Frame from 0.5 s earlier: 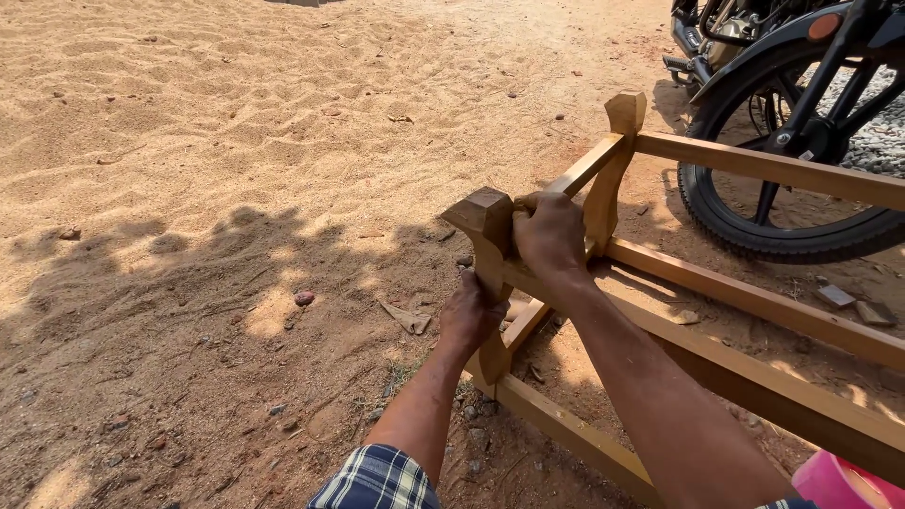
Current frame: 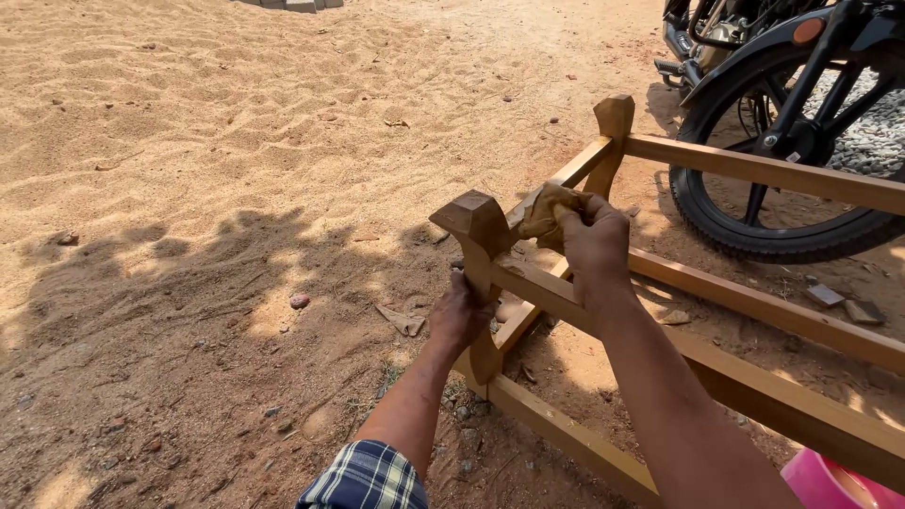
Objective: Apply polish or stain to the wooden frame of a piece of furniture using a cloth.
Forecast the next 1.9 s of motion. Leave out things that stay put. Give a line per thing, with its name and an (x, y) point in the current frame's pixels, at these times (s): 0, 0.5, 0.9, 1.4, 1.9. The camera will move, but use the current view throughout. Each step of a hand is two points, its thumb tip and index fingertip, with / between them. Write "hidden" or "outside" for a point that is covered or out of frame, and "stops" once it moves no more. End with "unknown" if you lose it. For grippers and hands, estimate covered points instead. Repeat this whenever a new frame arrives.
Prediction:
brown-stained polishing cloth: (546, 213) (488, 218) (488, 218) (499, 232) (486, 211)
right hand: (555, 202)/(551, 195) (496, 217)/(508, 201) (474, 245)/(497, 207) (501, 245)/(501, 225) (493, 233)/(488, 208)

